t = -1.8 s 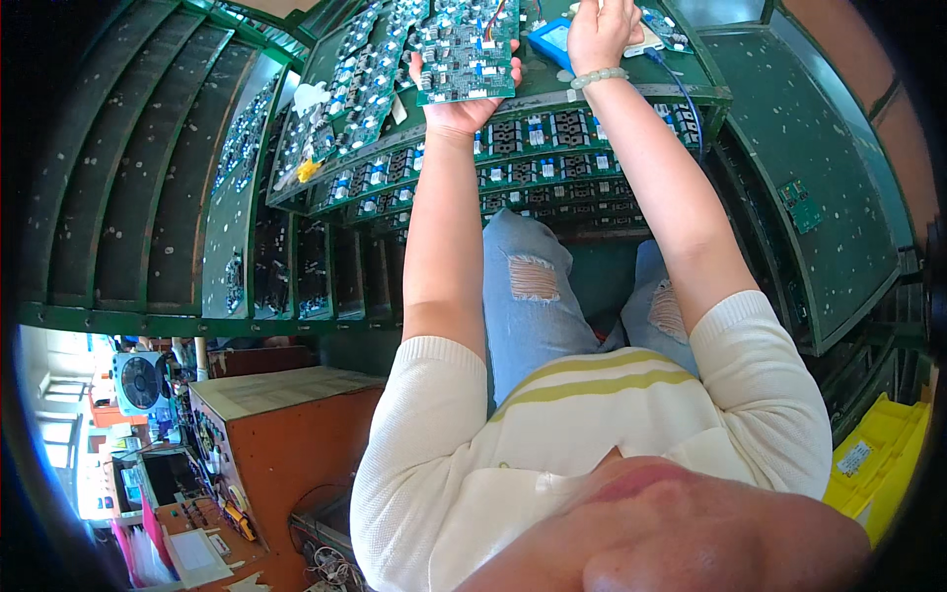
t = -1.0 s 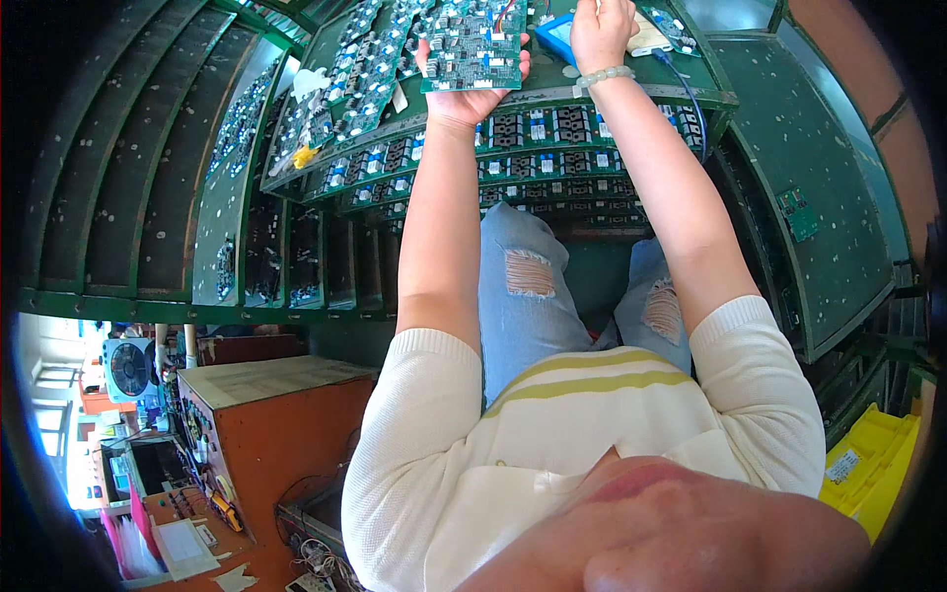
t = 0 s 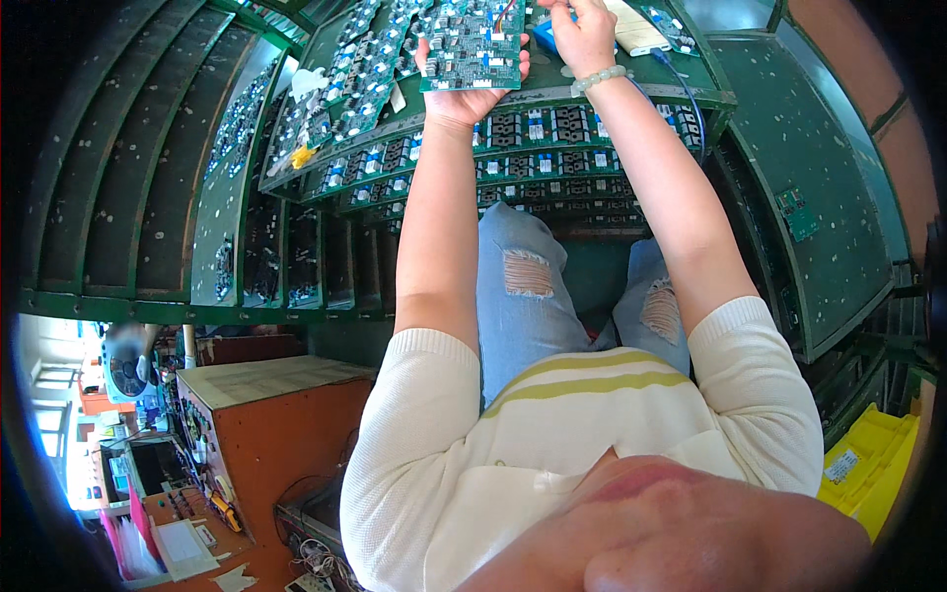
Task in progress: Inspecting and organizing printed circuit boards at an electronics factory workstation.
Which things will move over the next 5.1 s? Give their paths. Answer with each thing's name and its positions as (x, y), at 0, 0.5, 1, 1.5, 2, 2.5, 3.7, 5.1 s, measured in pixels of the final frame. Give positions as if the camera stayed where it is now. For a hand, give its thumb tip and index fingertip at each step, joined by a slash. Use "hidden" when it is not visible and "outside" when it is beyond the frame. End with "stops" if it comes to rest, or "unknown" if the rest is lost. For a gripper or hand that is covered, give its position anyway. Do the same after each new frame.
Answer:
red and black test cable: (505, 12) (505, 12) (505, 12) (509, 10) (507, 12) (511, 9) (524, 3) (519, 10)
left hand: (416, 40)/(506, 21) (413, 39)/(507, 21) (413, 41)/(506, 23) (415, 40)/(499, 18) (414, 40)/(497, 19) (416, 39)/(496, 18) (420, 36)/(508, 21) (416, 39)/(488, 14)
right hand: (561, 6)/(553, 6) (538, 18)/(531, 24) (536, 22)/(531, 26) (525, 22)/(526, 15) (521, 29)/(520, 23) (518, 29)/(520, 25) (524, 11)/(531, 17) (509, 35)/(523, 37)

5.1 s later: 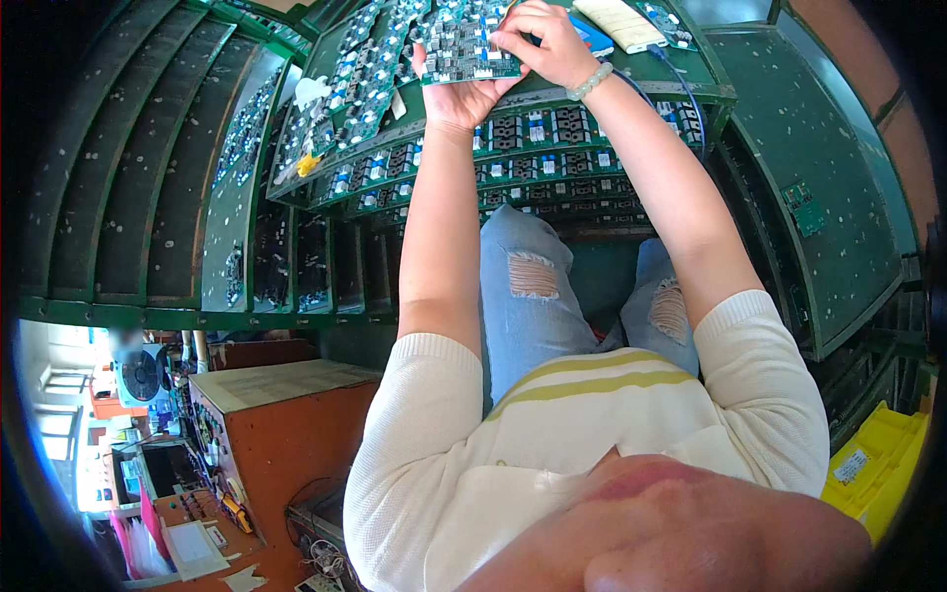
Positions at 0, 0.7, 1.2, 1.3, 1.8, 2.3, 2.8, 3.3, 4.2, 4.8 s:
right hand: (503, 38)/(518, 40) (541, 13)/(531, 21) (544, 14)/(535, 20) (544, 14)/(535, 20) (543, 14)/(531, 21) (540, 15)/(530, 22) (538, 16)/(528, 22) (533, 21)/(526, 27) (496, 46)/(501, 37) (496, 47)/(500, 40)

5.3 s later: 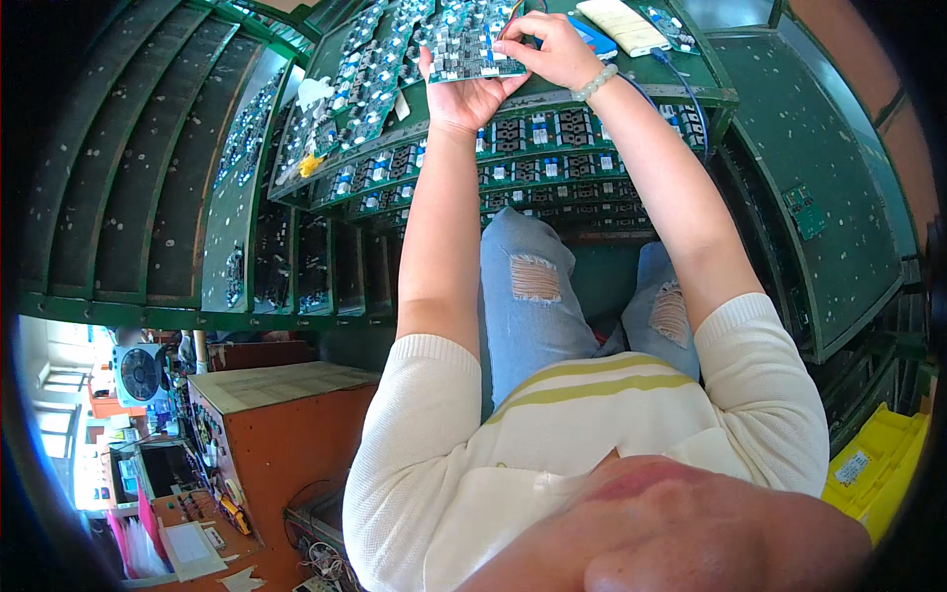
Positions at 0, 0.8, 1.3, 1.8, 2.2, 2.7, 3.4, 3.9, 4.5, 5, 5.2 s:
green circuit board panel: (475, 40) (478, 41) (442, 76) (441, 76) (436, 68) (433, 68) (435, 72) (427, 89) (416, 115) stops
green circuit board panel: (670, 31) (670, 31) (670, 31) (670, 31) (670, 31) (670, 31) (670, 31) (670, 31) (650, 9) (461, 4) (496, 67)
red and black test cable: (513, 15) (525, 5) outside outside outside outside outside outside outside outside outside
left hand: (419, 48)/(486, 21) (424, 45)/(495, 21) (400, 58)/(447, 58) (466, 89)/(425, 76) (472, 88)/(436, 82) (467, 90)/(432, 91) (467, 95)/(431, 95) (555, 18)/outside (661, 19)/outside (459, 4)/outside (490, 52)/(482, 40)
right hand: (500, 50)/(505, 43) (514, 24)/(515, 28) (524, 8)/(534, 15) (519, 9)/(530, 13) (522, 7)/(534, 14) (514, 10)/(523, 13) (515, 10)/(526, 13) (513, 17)/(523, 15) (485, 25)/(498, 25) outside outside/(537, 4)

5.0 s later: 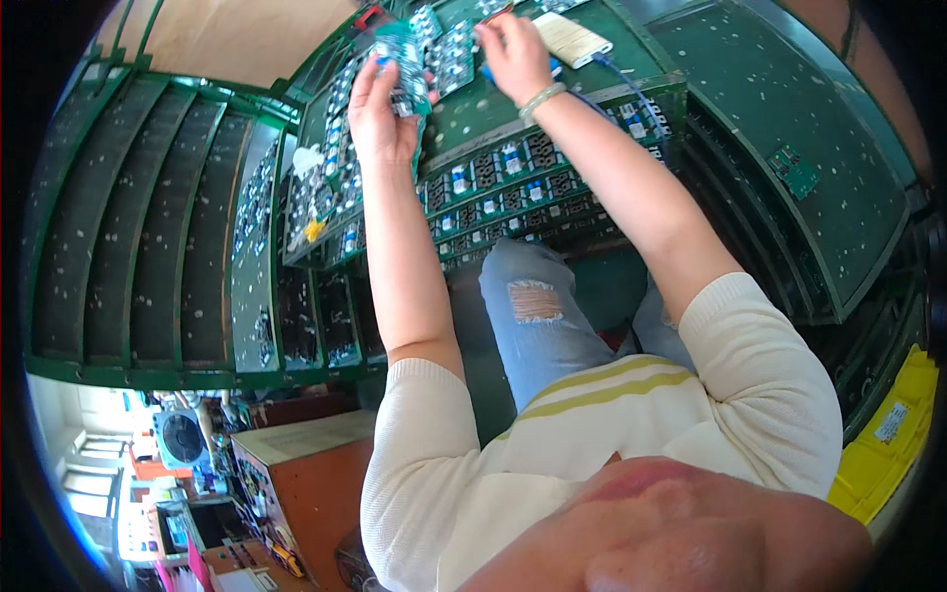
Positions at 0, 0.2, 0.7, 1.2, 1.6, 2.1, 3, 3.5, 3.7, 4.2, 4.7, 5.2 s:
green circuit board panel: (401, 68) (454, 113) (446, 65) (449, 84) (444, 89) (441, 93) (445, 85) (446, 84) (445, 85) (442, 76) stops
red and black test cable: (499, 13) (473, 27) (476, 26) (461, 58) (459, 61) (460, 57) (469, 44) (469, 43) (468, 44) (461, 47) (462, 55) (462, 55)
left hand: (400, 68)/(398, 51) (445, 101)/(437, 91) (424, 82)/(437, 81) (431, 85)/(424, 89) (433, 89)/(414, 99) (426, 93)/(418, 101) (432, 91)/(418, 99) (434, 92)/(417, 101) (432, 92)/(417, 102) (426, 90)/(426, 97) (426, 92)/(413, 103) (413, 93)/(415, 96)
right hand: (475, 35)/(485, 34) (467, 42)/(475, 44) (466, 54)/(472, 50) (459, 72)/(468, 70) (462, 83)/(471, 81) (460, 88)/(466, 85) (460, 88)/(469, 82) (461, 87)/(470, 81) (459, 86)/(468, 80) (457, 75)/(465, 71) (532, 13)/(523, 20) (552, 9)/(536, 16)

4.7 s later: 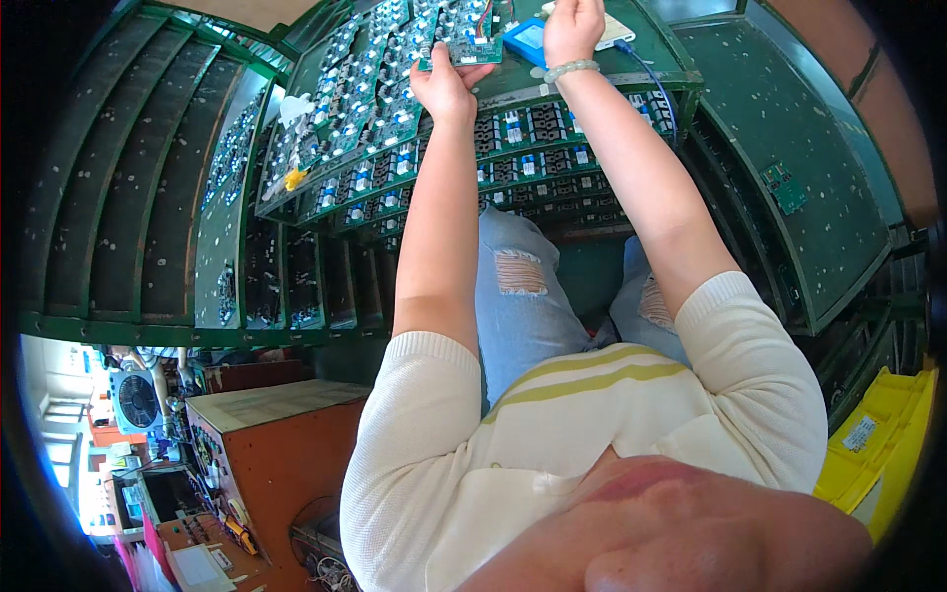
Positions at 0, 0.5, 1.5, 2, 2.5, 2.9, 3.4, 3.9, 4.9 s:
red and black test cable: (485, 15) (485, 15) (485, 15) (485, 15) (485, 18) (500, 7) (503, 5) outside (549, 9)
small green circuit board: (783, 186) (783, 186) (783, 186) (783, 186) (783, 186) (783, 186) (783, 186) (783, 186) (781, 156)
left hand: (442, 46)/(422, 58) (429, 45)/(426, 51) (423, 47)/(435, 51) (424, 46)/(434, 50) (432, 44)/(433, 52) (443, 44)/(438, 53) (479, 55)/(435, 51) (505, 61)/(475, 61) (493, 46)/(476, 46)
right hand: outside outside outside outside (481, 39)/(493, 35) (489, 24)/(500, 25) (497, 10)/(512, 16) (509, 17)/(524, 27) (786, 153)/(800, 155)

